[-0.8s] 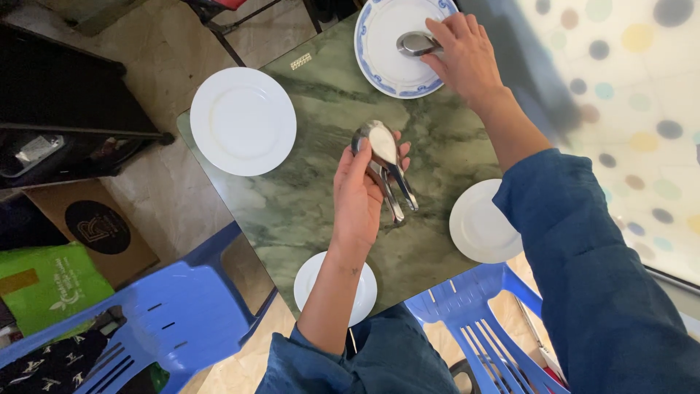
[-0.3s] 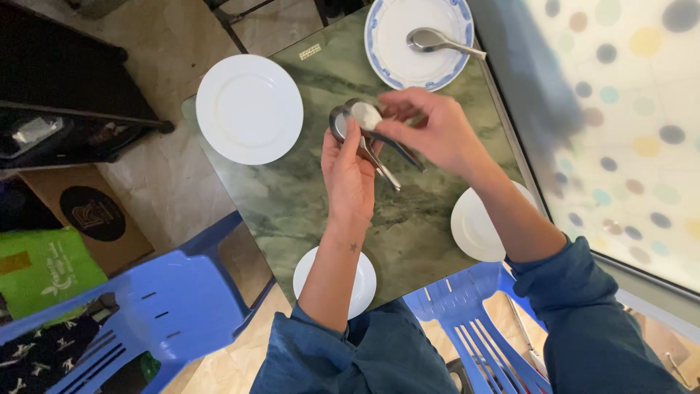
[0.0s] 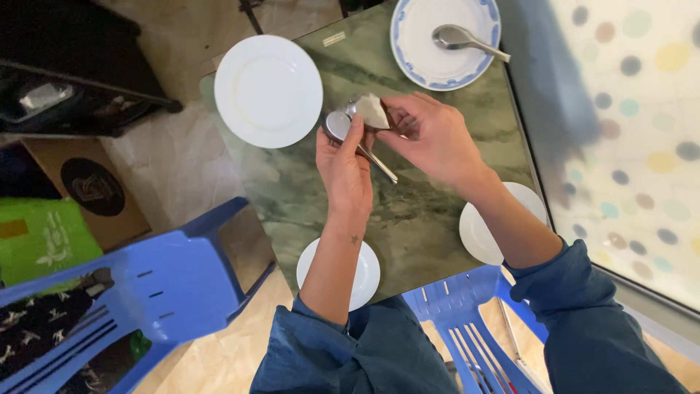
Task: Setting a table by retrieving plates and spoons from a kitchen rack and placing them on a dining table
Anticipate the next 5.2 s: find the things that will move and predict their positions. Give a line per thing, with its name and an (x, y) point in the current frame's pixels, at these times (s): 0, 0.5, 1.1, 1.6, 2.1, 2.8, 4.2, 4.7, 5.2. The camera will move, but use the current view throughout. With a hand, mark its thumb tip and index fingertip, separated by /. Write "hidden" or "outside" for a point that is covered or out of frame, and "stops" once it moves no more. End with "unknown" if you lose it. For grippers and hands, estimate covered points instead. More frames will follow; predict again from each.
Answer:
metal soup spoon: (377, 115) (305, 82) (292, 82) (285, 84) (294, 89) stops
metal soup spoon: (352, 137) (296, 158) (275, 165) (279, 167) (303, 187) (413, 246) (507, 222) (517, 226) (517, 226)
metal soup spoon: hidden hidden hidden hidden (284, 189) (391, 248) (436, 259) (388, 255) (360, 260)
left hand: (357, 120)/(343, 115) (270, 149)/(286, 133) (257, 156)/(269, 145) (265, 158)/(266, 151) (299, 179)/(292, 173) (378, 234)/(380, 229) (417, 245)/(420, 246) (373, 251)/(372, 252) (353, 269)/(341, 257)
right hand: (377, 135)/(379, 106) (318, 94)/(309, 69) (298, 86)/(287, 65) (294, 95)/(281, 69) (305, 208)/(303, 170) (399, 260)/(413, 228) (519, 222)/(503, 195) (401, 267)/(400, 253) (382, 256)/(372, 252)

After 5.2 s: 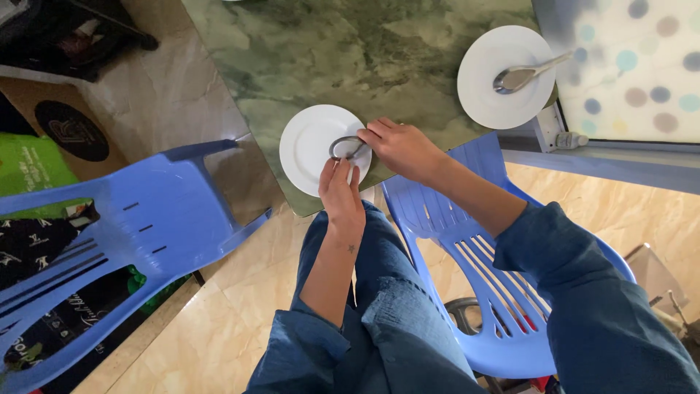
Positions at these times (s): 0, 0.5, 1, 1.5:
metal soup spoon: (352, 146) (349, 145) (349, 146) (343, 157)
left hand: (345, 157)/(333, 155) (347, 160)/(330, 157) (338, 160)/(320, 158) (321, 124)/(284, 102)
right hand: (376, 142)/(365, 137) (377, 139)/(357, 132) (374, 136)/(361, 120) (335, 123)/(335, 77)

